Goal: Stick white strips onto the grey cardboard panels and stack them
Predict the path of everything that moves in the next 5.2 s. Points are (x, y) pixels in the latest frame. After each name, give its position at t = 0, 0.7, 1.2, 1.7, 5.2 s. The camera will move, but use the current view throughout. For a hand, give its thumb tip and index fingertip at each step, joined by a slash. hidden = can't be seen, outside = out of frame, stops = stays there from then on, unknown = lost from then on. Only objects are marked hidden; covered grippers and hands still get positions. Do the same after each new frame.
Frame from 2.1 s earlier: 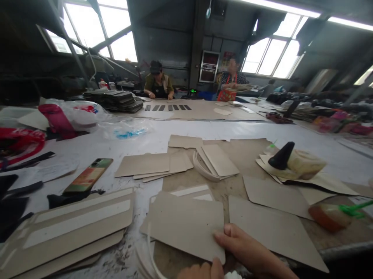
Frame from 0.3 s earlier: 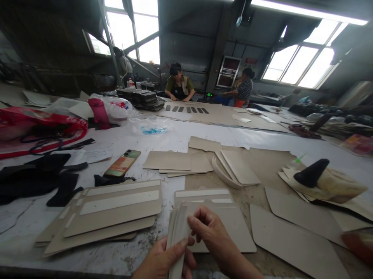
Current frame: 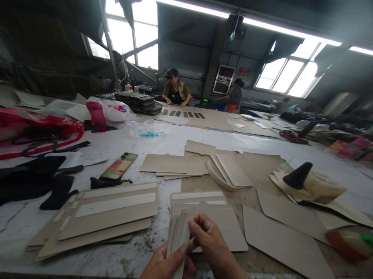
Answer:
bundle of white strips: (166, 244) (147, 268) (142, 236) (140, 236) hidden
narrow white strip: (186, 231) (210, 208) (196, 210) (201, 210) (202, 207)
right hand: (190, 216)/(193, 228) (225, 208)/(221, 216) (184, 205)/(185, 211) (183, 205)/(185, 210) (234, 194)/(235, 196)

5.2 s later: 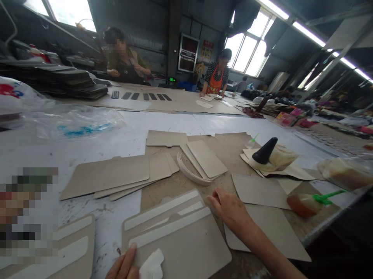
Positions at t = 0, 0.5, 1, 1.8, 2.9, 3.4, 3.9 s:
grey cardboard panel with tab: (181, 246) (181, 246) (181, 246) (173, 262) outside outside outside
narrow white strip: (170, 228) (156, 240) (138, 256) (166, 232) outside outside outside

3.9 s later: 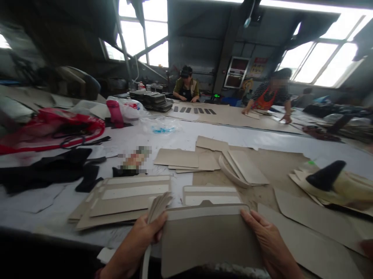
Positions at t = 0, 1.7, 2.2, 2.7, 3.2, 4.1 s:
bundle of white strips: (153, 221) hidden hidden (158, 252) (159, 244) (161, 240)
grey cardboard panel with tab: (210, 239) (217, 217) stops
narrow white strip: (205, 211) (214, 203) stops
wide white strip with holes: hidden (229, 173) (226, 165) (209, 199) (212, 220) (215, 218)
right hand: (239, 211)/(233, 209) (248, 185)/(247, 186) (231, 171)/(231, 172) (221, 204)/(219, 209) (212, 219)/(218, 224) (217, 218)/(221, 222)

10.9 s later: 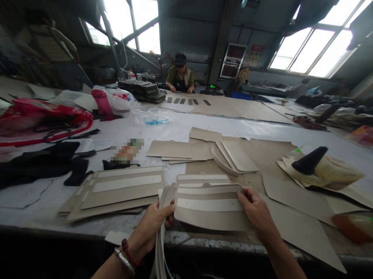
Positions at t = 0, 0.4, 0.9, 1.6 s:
bundle of white strips: (163, 217) (120, 215) (82, 211) (84, 214)
grey cardboard panel with tab: (209, 208) (181, 193) (141, 187) (143, 191)
narrow white strip: (208, 190) (186, 172) (148, 169) (150, 172)
wide white strip with holes: (209, 205) (182, 190) (142, 185) (143, 189)
left hand: (179, 205)/(176, 205) (137, 201)/(135, 210) (98, 190)/(110, 187) (97, 194)/(107, 192)
right hand: (238, 190)/(235, 191) (219, 178)/(221, 175) (178, 169)/(182, 169) (180, 174)/(184, 174)

